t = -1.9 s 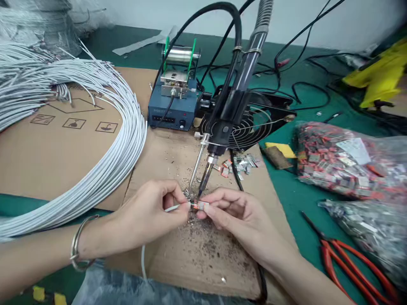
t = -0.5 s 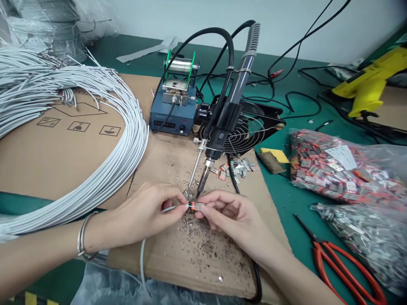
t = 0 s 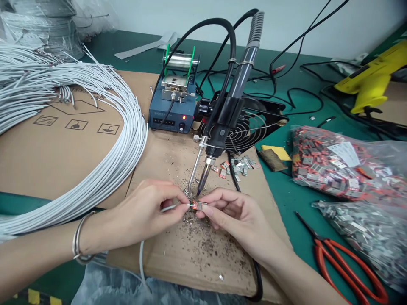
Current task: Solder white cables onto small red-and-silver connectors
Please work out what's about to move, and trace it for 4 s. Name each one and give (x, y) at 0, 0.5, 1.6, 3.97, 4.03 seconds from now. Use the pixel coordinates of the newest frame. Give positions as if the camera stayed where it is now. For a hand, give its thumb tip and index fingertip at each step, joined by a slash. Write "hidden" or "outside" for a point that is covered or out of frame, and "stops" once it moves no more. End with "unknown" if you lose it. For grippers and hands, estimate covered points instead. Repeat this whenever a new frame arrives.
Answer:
white cable: (168, 208) (168, 208) (191, 235) hidden hidden
small red-and-silver connector: (198, 206) (198, 206) (210, 232) hidden hidden
left hand: (185, 206)/(191, 212) (184, 205)/(191, 211) (199, 247)/(192, 248) outside outside
right hand: (199, 209)/(199, 205) (199, 207)/(198, 205) (209, 233)/(212, 232) outside outside

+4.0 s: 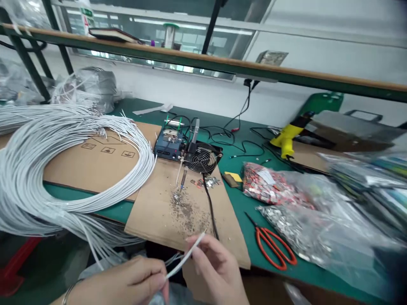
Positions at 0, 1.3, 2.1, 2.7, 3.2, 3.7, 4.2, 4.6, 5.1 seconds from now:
white cable: (181, 263) (171, 258) (166, 255) (166, 254) (165, 245) (165, 256) (161, 255) (162, 251) (164, 249)
left hand: (167, 275)/(168, 302) (175, 259)/(168, 267) (170, 257)/(168, 267) (167, 255)/(165, 268) (168, 248)/(166, 260) (158, 258)/(167, 266) (167, 255)/(168, 268) (168, 255)/(156, 263) (171, 254)/(158, 262)
right hand: (191, 248)/(184, 243) (177, 251)/(175, 252) (170, 252)/(169, 259) (170, 248)/(173, 267) (170, 265)/(171, 290) (170, 252)/(170, 259) (166, 244)/(170, 253) (166, 249)/(166, 249) (170, 234)/(173, 251)

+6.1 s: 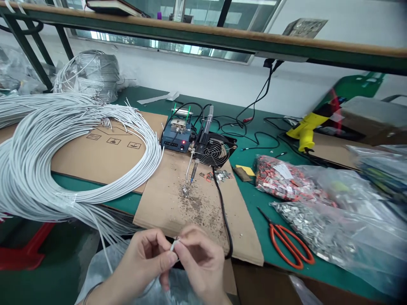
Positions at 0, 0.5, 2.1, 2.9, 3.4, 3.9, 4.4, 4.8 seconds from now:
white cable: (172, 247) (174, 249) (155, 214) (164, 205) (168, 202) (171, 199) stops
small red-and-silver connector: hidden hidden hidden hidden (203, 188) (195, 186) stops
left hand: (181, 254)/(166, 259) (182, 255)/(167, 261) (163, 212)/(149, 214) (188, 196)/(181, 195) (188, 190)/(186, 192) (191, 188)/(188, 190) stops
right hand: (177, 245)/(178, 254) (176, 244)/(181, 257) (238, 175)/(236, 176) (234, 171)/(232, 176) (202, 186)/(203, 188) (193, 185)/(193, 188) stops

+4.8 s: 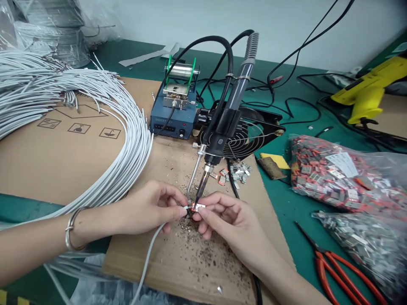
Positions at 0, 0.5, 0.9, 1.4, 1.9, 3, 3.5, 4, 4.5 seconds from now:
white cable: (155, 236) (155, 236) (156, 235) (154, 236) (153, 238) (148, 242) stops

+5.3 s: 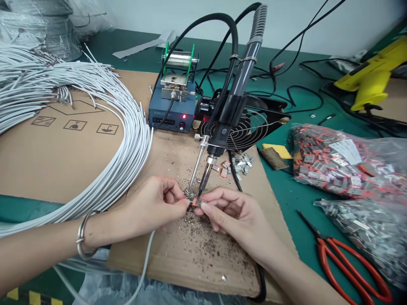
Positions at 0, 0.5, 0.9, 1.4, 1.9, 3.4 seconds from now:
white cable: (151, 237) (151, 239) (146, 240) (145, 240) stops

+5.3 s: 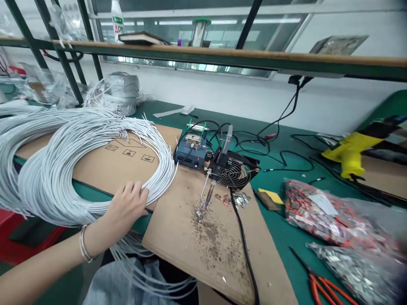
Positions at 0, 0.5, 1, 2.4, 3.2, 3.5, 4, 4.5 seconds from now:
white cable: hidden (142, 188) (215, 278) (191, 301) (190, 304) (192, 303) outside (189, 290)
left hand: (147, 203)/(146, 203) (145, 188)/(140, 195) (212, 292)/outside (192, 300)/outside (189, 298)/outside (195, 298)/outside outside (196, 304)/(182, 298)

